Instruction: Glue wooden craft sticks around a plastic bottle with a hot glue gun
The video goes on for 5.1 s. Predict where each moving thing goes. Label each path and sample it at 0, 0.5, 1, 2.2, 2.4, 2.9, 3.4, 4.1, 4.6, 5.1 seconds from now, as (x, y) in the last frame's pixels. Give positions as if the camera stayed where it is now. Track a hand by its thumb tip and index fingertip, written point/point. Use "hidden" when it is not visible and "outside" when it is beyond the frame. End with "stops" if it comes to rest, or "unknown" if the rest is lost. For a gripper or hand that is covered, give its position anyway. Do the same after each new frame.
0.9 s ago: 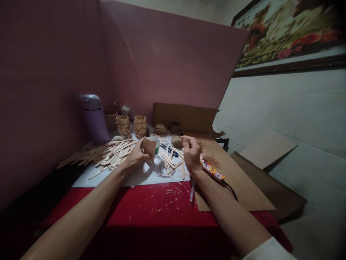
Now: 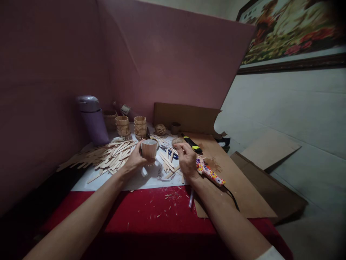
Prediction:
cut plastic bottle partly covered with craft sticks: (149, 152) (150, 153) (150, 154) (150, 150) (155, 154) (157, 158) stops
left hand: (155, 160)/(149, 141) (155, 160)/(151, 147) (154, 161)/(151, 147) (154, 154)/(156, 145) (157, 156)/(161, 148) (161, 156)/(163, 150) (161, 156)/(163, 150) (161, 152)/(166, 155) (161, 153)/(166, 153) (162, 152)/(165, 150)
right hand: (177, 144)/(174, 148) (164, 154)/(159, 144) (163, 156)/(153, 143) (166, 151)/(163, 139) (169, 148)/(165, 139) (167, 149)/(162, 140) (166, 149)/(160, 141) (157, 163)/(160, 137) (153, 173)/(160, 139) (163, 158)/(166, 134)

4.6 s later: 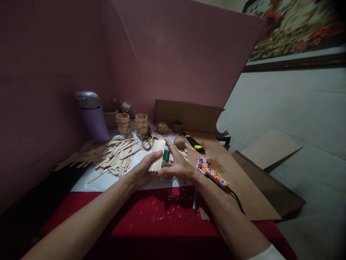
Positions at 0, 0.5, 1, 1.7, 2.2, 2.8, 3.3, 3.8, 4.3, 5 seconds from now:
cut plastic bottle partly covered with craft sticks: (160, 157) (160, 156) (153, 150) (153, 150) (146, 147) (149, 145) (152, 144) (157, 149) (158, 151) (158, 152)
floral hot glue gun: (209, 169) (209, 169) (209, 169) (209, 169) (209, 169) (207, 168) (220, 157) (182, 171) (180, 175) (179, 170)
left hand: (164, 153)/(168, 153) (166, 152)/(167, 150) (159, 156)/(151, 141) (160, 158)/(149, 140) (155, 153)/(146, 140) (157, 147)/(150, 137) (154, 145)/(156, 144) (156, 146)/(167, 157) (156, 146)/(165, 161) (157, 147)/(167, 159)
right hand: (156, 174)/(163, 137) (167, 158)/(169, 133) (176, 147)/(177, 133) (183, 141)/(177, 142) (180, 141)/(183, 146) (206, 171)/(205, 169) (214, 164)/(211, 162) (177, 179)/(186, 194) (175, 183)/(184, 198) (174, 175)/(185, 193)

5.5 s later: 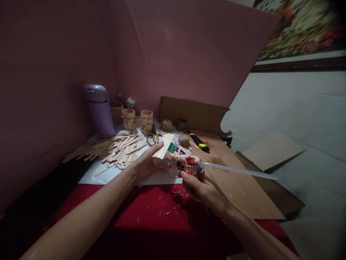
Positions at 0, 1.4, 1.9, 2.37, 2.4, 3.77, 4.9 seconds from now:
cut plastic bottle partly covered with craft sticks: (165, 149) (167, 152) (167, 152) (167, 153) (167, 153) (170, 154) (163, 145)
floral hot glue gun: (188, 165) (190, 163) (192, 161) (194, 159) (194, 159) (201, 155) hidden
left hand: (164, 144)/(174, 158) (166, 146)/(175, 161) (167, 147)/(176, 157) (167, 147)/(175, 156) (167, 147)/(175, 157) (168, 149)/(176, 157) (161, 141)/(169, 150)
right hand: (181, 171)/(191, 187) (184, 168)/(192, 185) (185, 166)/(191, 180) (187, 164)/(191, 180) (188, 164)/(191, 180) (193, 159)/(196, 177) unknown

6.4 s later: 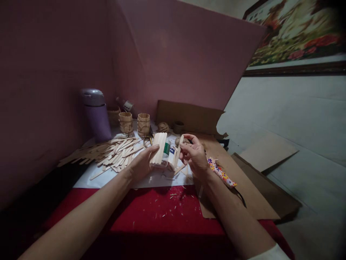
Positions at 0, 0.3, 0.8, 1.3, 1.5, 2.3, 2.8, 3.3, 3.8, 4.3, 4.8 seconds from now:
cut plastic bottle partly covered with craft sticks: (161, 150) (165, 154) (166, 155) (167, 155) (167, 155) (168, 156) (168, 156) (169, 157) (170, 157) (170, 157) (163, 148)
wooden craft stick: (178, 151) (179, 154) (175, 156) (175, 156) (174, 156) (174, 158) (174, 158) (173, 158) (173, 159) (173, 159) (165, 147)
left hand: (161, 147)/(167, 148) (165, 150)/(173, 152) (167, 152)/(174, 154) (168, 152)/(175, 154) (168, 152)/(175, 154) (168, 152)/(175, 155) (169, 153)/(175, 153) (172, 153)/(176, 153) (173, 154)/(175, 152) (175, 155)/(176, 153) (165, 147)/(167, 146)
right hand: (180, 143)/(184, 137) (181, 144)/(185, 139) (181, 143)/(182, 140) (180, 143)/(181, 140) (180, 143)/(181, 141) (179, 142)/(180, 141) (178, 143)/(180, 141) (178, 144)/(180, 142) (178, 144)/(180, 142) (177, 143)/(178, 140) (168, 159)/(167, 148)

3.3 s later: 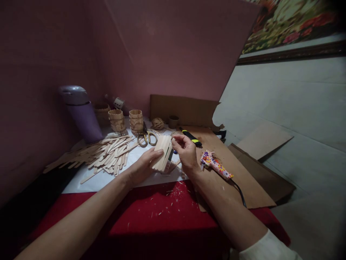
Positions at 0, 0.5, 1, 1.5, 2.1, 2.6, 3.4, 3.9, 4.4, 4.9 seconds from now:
cut plastic bottle partly covered with craft sticks: (163, 154) (163, 154) (164, 154) (155, 145) (152, 144) (150, 144) (142, 144) (148, 147) stops
wooden craft stick: (167, 155) (168, 156) (167, 156) (158, 144) (157, 143) (155, 142) hidden hidden hidden hidden
left hand: (165, 149)/(170, 150) (166, 150)/(169, 149) (168, 152)/(170, 149) (157, 144)/(161, 142) (157, 144)/(159, 140) (157, 142)/(157, 139) (150, 145)/(138, 135) (155, 154)/(144, 136) (156, 154)/(149, 140) (156, 153)/(150, 141)
right hand: (171, 140)/(173, 137) (171, 140)/(173, 137) (170, 139)/(171, 136) (161, 157)/(159, 145) (157, 158)/(157, 145) (157, 157)/(154, 146) (169, 147)/(167, 152) (167, 148)/(165, 153) (161, 148)/(152, 134) (162, 148)/(152, 136)

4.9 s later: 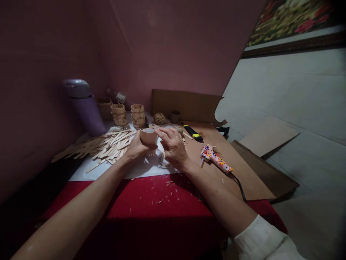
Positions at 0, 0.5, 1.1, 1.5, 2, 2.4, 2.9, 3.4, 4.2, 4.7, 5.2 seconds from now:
cut plastic bottle partly covered with craft sticks: (149, 141) (148, 141) (145, 136) (146, 137) (146, 138) (146, 137) (146, 136) (144, 136) (141, 134) (146, 142) (147, 141)
left hand: (157, 146)/(151, 134) (157, 146)/(150, 133) (154, 134)/(150, 134) (154, 134)/(152, 136) (154, 135)/(153, 136) (153, 135)/(153, 135) (153, 134)/(153, 133) (152, 133)/(150, 134) (153, 135)/(142, 126) (147, 148)/(148, 134) (116, 141)/(114, 141)
right hand: (162, 141)/(153, 129) (163, 142)/(154, 128) (165, 146)/(152, 140) (164, 147)/(150, 141) (156, 147)/(154, 142) (160, 144)/(155, 139) (159, 146)/(156, 135) (157, 151)/(153, 150) (163, 139)/(166, 134) (167, 138)/(168, 137) (169, 139)/(167, 139)

